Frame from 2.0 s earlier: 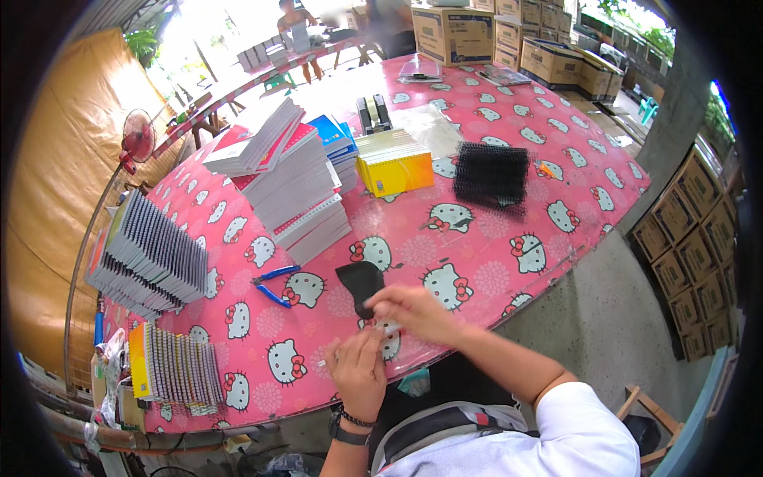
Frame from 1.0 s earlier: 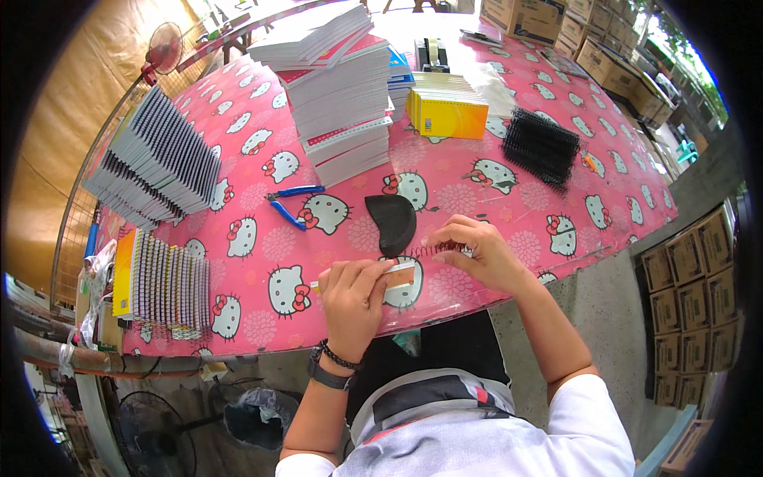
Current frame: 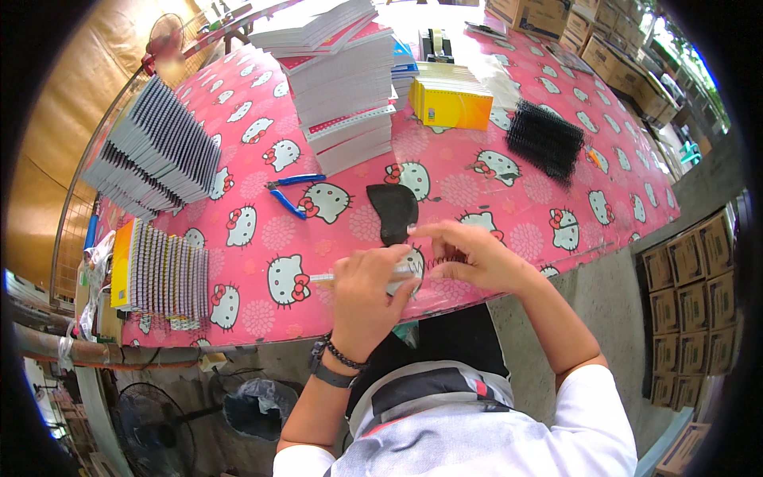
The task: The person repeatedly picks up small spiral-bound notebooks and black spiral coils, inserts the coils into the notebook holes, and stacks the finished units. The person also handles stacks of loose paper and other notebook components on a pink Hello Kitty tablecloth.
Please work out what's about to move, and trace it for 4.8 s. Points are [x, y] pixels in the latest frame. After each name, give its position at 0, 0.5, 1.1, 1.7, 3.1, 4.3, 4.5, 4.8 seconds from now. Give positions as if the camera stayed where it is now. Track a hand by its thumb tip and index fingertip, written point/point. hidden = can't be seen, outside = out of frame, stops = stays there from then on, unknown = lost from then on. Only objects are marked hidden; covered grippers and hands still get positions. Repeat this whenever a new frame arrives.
small yellow notebook: [364, 278] [360, 286] [352, 290] [364, 284] [360, 284] [298, 307] [271, 325] [178, 326]
black rubber pad: [393, 211] [389, 215] [428, 252] [410, 253] [381, 217] stops
black spiral coil: [447, 260] [442, 296] [426, 306] [424, 292] [357, 271] [332, 290] [272, 292] [196, 291]
left hand: [410, 276]/[406, 256] [415, 293]/[408, 275] [393, 297]/[377, 285] [383, 288]/[339, 247] [381, 277]/[351, 262] [333, 292]/[317, 286] [309, 301]/[285, 288] [224, 315]/[207, 297]
right hand: [434, 268]/[414, 234] [400, 248]/[370, 210] [437, 278]/[408, 255] [408, 272]/[400, 252] [366, 276]/[354, 240] [320, 299]/[324, 277] [289, 307]/[289, 289] [175, 262]/[183, 257]

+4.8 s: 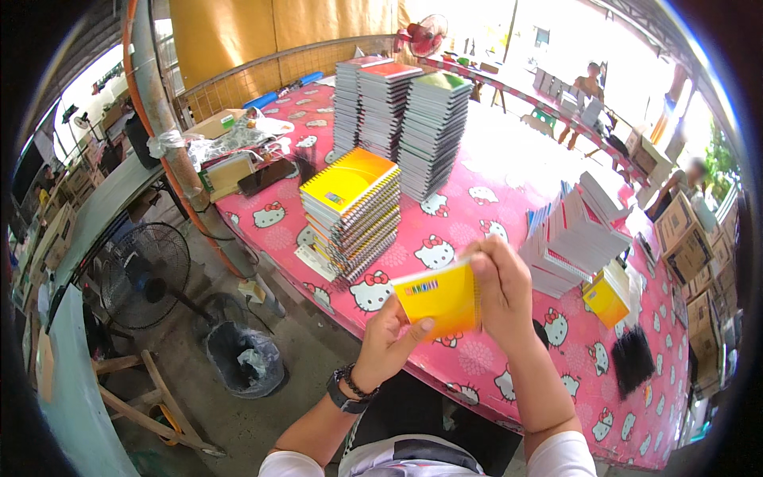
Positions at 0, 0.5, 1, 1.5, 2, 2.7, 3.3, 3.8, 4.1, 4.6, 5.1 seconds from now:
small yellow notebook: [438, 301] [347, 177] [352, 176] [385, 180] [385, 180] [385, 180] [385, 180] [385, 180] hidden hidden hidden
small yellow notebook: [606, 302] [606, 302] [606, 302] [600, 299] [554, 348] [486, 353] [488, 357] [547, 378] [568, 405] hidden hidden
black spiral coil: [476, 295] [370, 185] [366, 192] [390, 193] [390, 193] [390, 193] [390, 193] [390, 193] hidden hidden hidden
stack of unbound yellow notebooks: [610, 293] [610, 293] [610, 293] [610, 293] [610, 293] [593, 288] [610, 299] [621, 309] [621, 309] hidden hidden
left hand: [426, 314]/[418, 288] [319, 164]/[309, 157] [294, 170]/[304, 164] [256, 274]/[252, 260] [507, 353]/[503, 320] [478, 344]/[472, 334] [479, 350]/[472, 338] [536, 372]/[537, 361] [567, 389]/[572, 383] [556, 401]/[561, 398] [551, 407]/[553, 406]
right hand: [466, 257]/[462, 256] [398, 148]/[396, 149] [397, 161]/[399, 156] [608, 294]/[613, 287] [570, 351]/[575, 342] [604, 297]/[615, 283] [608, 320]/[630, 302] [568, 392]/[575, 383] [574, 428]/[581, 422] [564, 420]/[579, 417] [549, 438]/[562, 435]

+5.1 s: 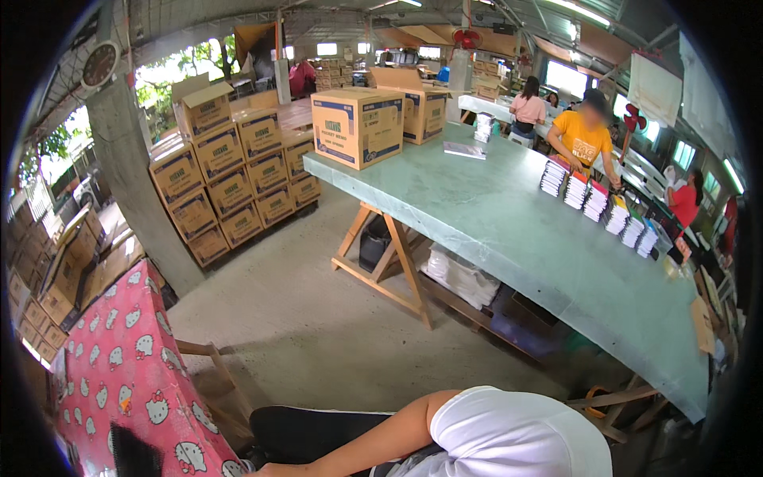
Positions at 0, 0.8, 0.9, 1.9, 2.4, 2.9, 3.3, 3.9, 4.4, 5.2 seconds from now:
small yellow notebook: hidden [303, 451] [303, 450] [299, 440] [305, 425] [299, 446] [292, 448] [283, 451] [257, 458] outside
left hand: outside [276, 465]/[273, 464] [277, 465]/[274, 464] [285, 463]/[282, 464] [280, 457]/[272, 453] [278, 459]/[275, 456] [280, 460]/[277, 457] [269, 457]/[266, 456] [243, 464]/[242, 462] outside
right hand: outside [274, 454]/[270, 449] [273, 454]/[269, 449] [276, 443]/[264, 433] [283, 415]/[273, 405] [276, 450]/[260, 438] [280, 451]/[264, 438] [269, 451]/[256, 441] [244, 449]/[238, 445] outside

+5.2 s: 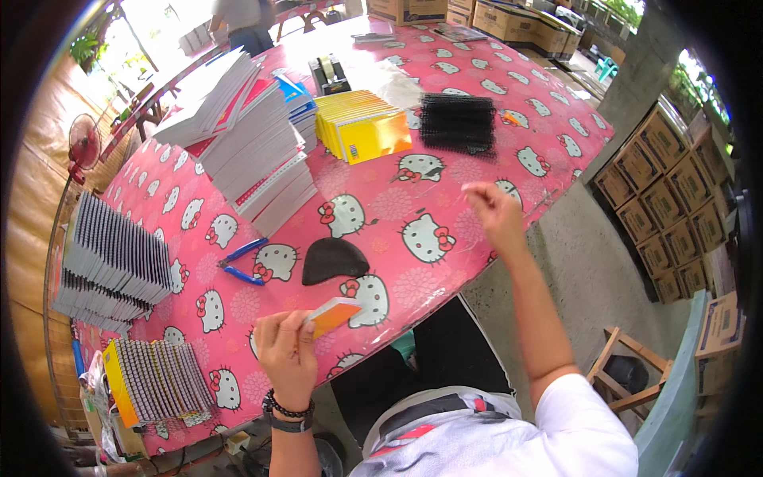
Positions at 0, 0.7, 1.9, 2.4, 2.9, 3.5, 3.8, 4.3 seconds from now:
small yellow notebook: [320, 322] [337, 313] [341, 315] [342, 317] [337, 325] [345, 324] [345, 328] [339, 321]
black rubber pad: [334, 259] [334, 259] [334, 259] [334, 259] [334, 259] [351, 261] [368, 261] [372, 259]
black spiral coil: hidden [458, 131] [402, 273] [406, 278] [408, 302] [417, 298] [416, 293] [405, 303]
left hand: [307, 322]/[304, 314] [341, 310]/[338, 303] [347, 312]/[344, 305] [348, 313]/[345, 306] [380, 315]/[370, 297] [396, 317]/[383, 308] [395, 318]/[381, 307] [369, 323]/[353, 319]
right hand: [469, 196]/[466, 189] [447, 134]/[447, 127] [398, 287]/[386, 277] [399, 290]/[388, 283] [396, 296]/[367, 277] [344, 256]/[325, 235] [381, 287]/[351, 251] [397, 263]/[367, 259]

